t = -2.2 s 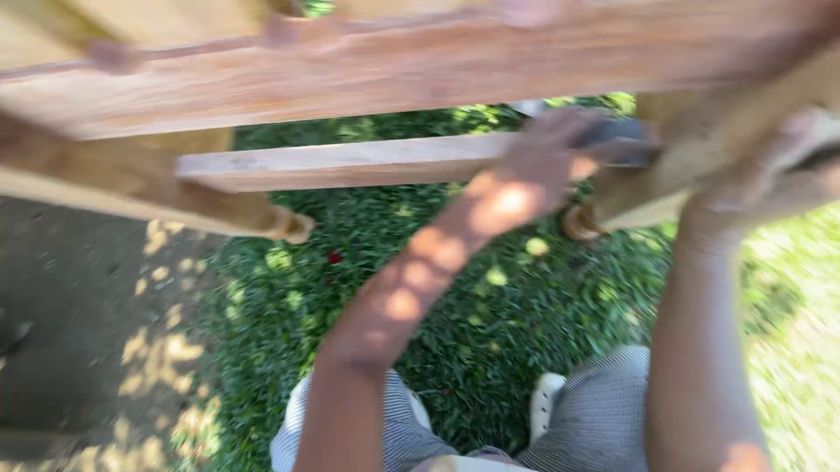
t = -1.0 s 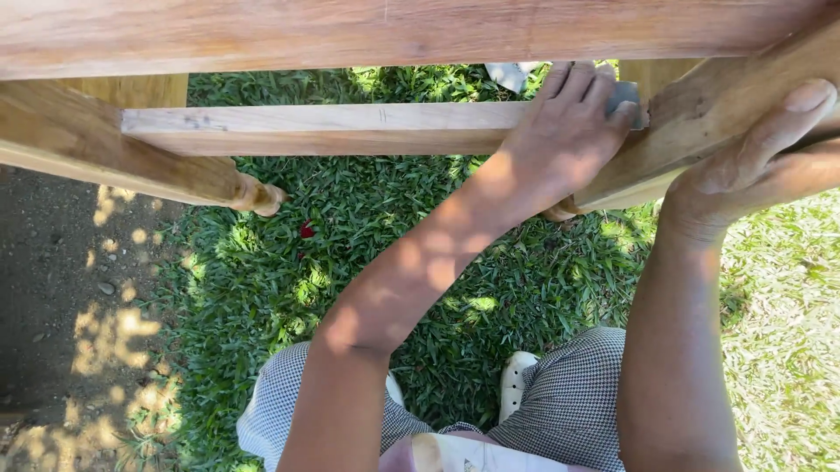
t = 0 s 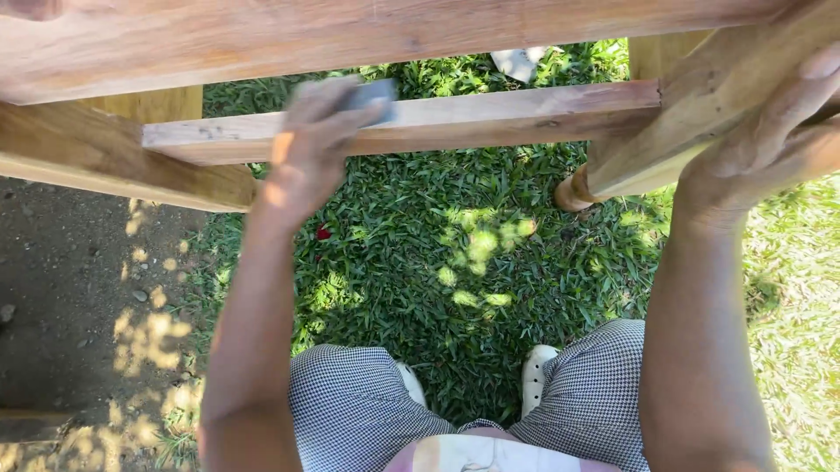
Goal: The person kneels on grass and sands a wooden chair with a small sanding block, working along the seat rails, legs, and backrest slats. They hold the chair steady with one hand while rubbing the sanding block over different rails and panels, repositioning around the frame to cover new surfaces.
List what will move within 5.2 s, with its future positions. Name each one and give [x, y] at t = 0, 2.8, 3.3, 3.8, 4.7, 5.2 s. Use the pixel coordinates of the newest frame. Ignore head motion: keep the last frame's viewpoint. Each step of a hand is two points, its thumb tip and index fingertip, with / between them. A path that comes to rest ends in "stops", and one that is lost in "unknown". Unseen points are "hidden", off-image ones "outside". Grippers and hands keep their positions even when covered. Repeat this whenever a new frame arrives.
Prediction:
small gray sanding block: [369, 100] [252, 96] [279, 86] [226, 113] [159, 93] [176, 105]
left hand: [349, 125]/[384, 109] [253, 146]/[252, 94] [270, 138]/[266, 87] [236, 152]/[231, 98] [185, 144]/[159, 115] [208, 154]/[173, 104]

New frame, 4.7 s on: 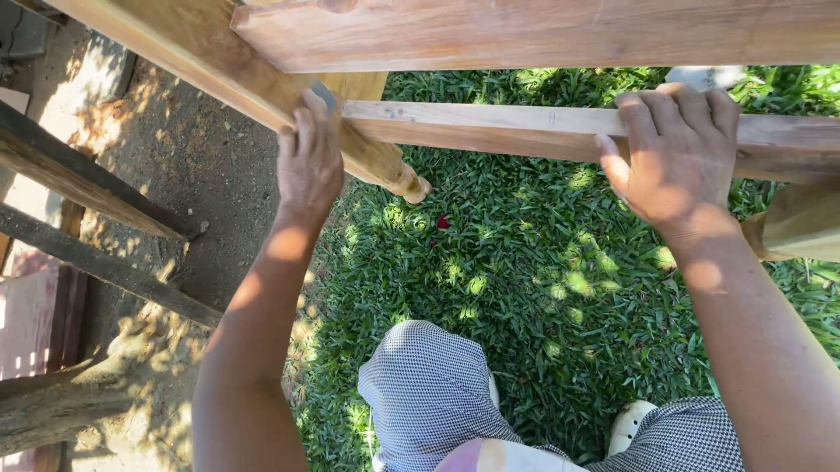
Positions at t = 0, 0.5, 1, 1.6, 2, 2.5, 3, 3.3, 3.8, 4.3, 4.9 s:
small gray sanding block: [319, 100] [329, 110] [322, 103] [313, 95] [320, 99] [330, 104] [328, 107] [333, 93] [312, 89] [299, 97] [329, 84]
left hand: [330, 144]/[315, 118] [346, 154]/[327, 110] [356, 159]/[324, 94] [310, 140]/[307, 109] [304, 136]/[301, 101] [344, 158]/[334, 112] [353, 172]/[335, 117] [356, 166]/[338, 104] [325, 147]/[316, 97] [303, 154]/[301, 107] [343, 139]/[338, 90]

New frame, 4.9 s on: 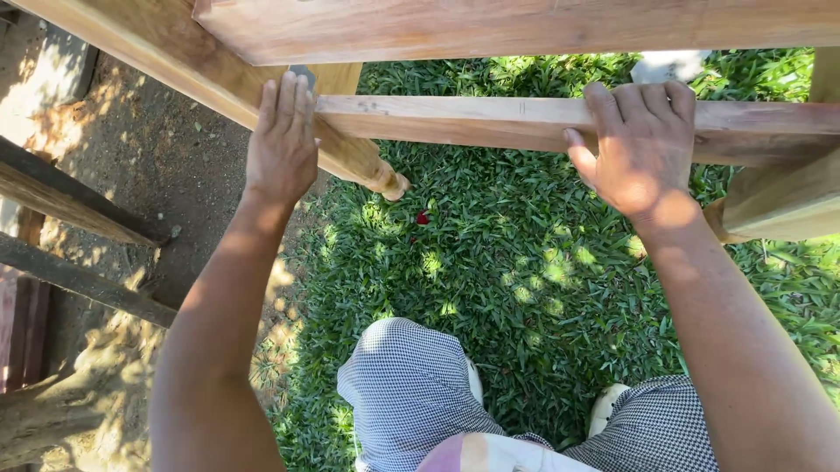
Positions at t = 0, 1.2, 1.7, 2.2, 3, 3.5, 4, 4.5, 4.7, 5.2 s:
small gray sanding block: [301, 80] [283, 93] [166, 30] outside outside outside outside hidden hidden hidden
left hand: [317, 135]/[310, 87] [299, 132]/[283, 97] [193, 92]/[177, 57] [203, 64]/[173, 12] outside [187, 64]/[158, 22] [173, 40]/[146, 1] unknown
right hand: [572, 141]/[597, 107] [577, 138]/[601, 91] [585, 140]/[610, 94] [586, 144]/[608, 94] [592, 144]/[615, 94] stops

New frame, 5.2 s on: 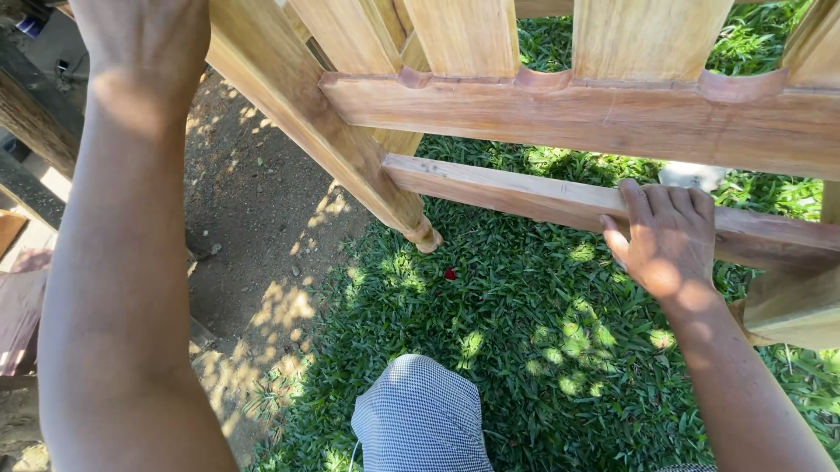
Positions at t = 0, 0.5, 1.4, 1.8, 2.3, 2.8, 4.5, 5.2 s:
small gray sanding block: hidden hidden [276, 46] [313, 120] [335, 142] [327, 141] hidden [268, 94]
left hand: outside/[143, 7] [211, 17]/[210, 21] [263, 91]/[251, 67] [307, 161]/[307, 132] [330, 176]/[325, 148] [319, 171]/[317, 143] unknown
right hand: [604, 220]/[624, 183] [606, 219]/[627, 183] [602, 215]/[626, 183] [600, 216]/[623, 183] [602, 215]/[626, 186] [600, 212]/[625, 179] [605, 220]/[624, 179] [625, 212]/[655, 184]

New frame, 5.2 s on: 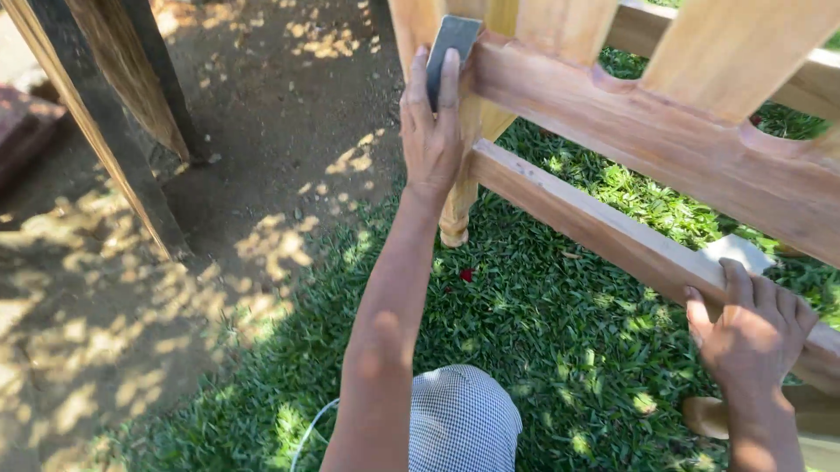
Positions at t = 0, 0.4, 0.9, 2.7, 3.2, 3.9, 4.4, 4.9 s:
small gray sanding block: [450, 55] [404, 89] outside [405, 197] [413, 210] [409, 174] [413, 174] [425, 184]
left hand: [448, 102]/[450, 63] [422, 119]/[392, 88] [447, 40]/outside [436, 189]/[407, 186] [432, 202]/[416, 205] [446, 187]/[416, 179] [453, 189]/[419, 178] [464, 195]/[431, 188]
right hand: [689, 299]/[729, 285] [696, 305]/[736, 292] [695, 309]/[735, 294] [712, 305]/[720, 289] unknown

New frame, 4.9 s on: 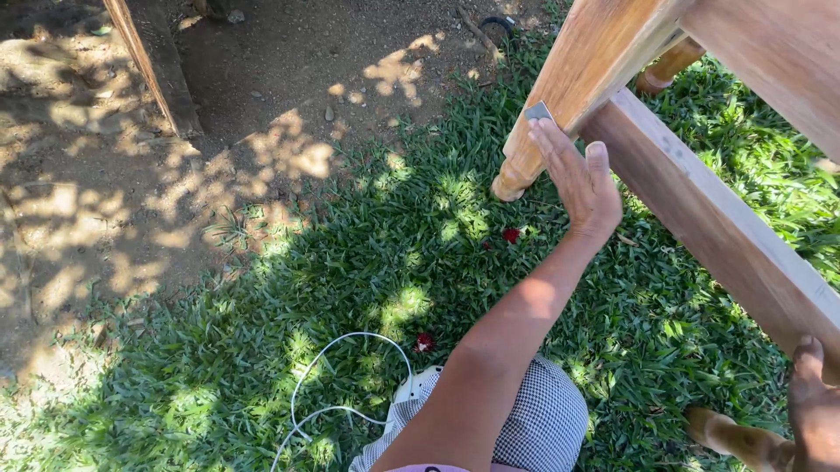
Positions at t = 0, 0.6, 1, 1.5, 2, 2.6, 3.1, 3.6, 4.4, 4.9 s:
small gray sanding block: [539, 118] [579, 46] [510, 118] [520, 103] outside hidden hidden hidden outside [530, 50]
left hand: [592, 147]/[538, 126] [651, 116]/[575, 69] [552, 137]/[511, 122] [568, 110]/[521, 99] [696, 50]/outside outside outside outside [677, 43]/outside [585, 111]/[526, 65]
right hand: [809, 350]/[819, 343] [787, 349]/[801, 345] [794, 350]/[810, 339] [794, 352]/[836, 344] [796, 364]/outside [796, 359]/outside [795, 356]/outside [788, 364]/outside stops

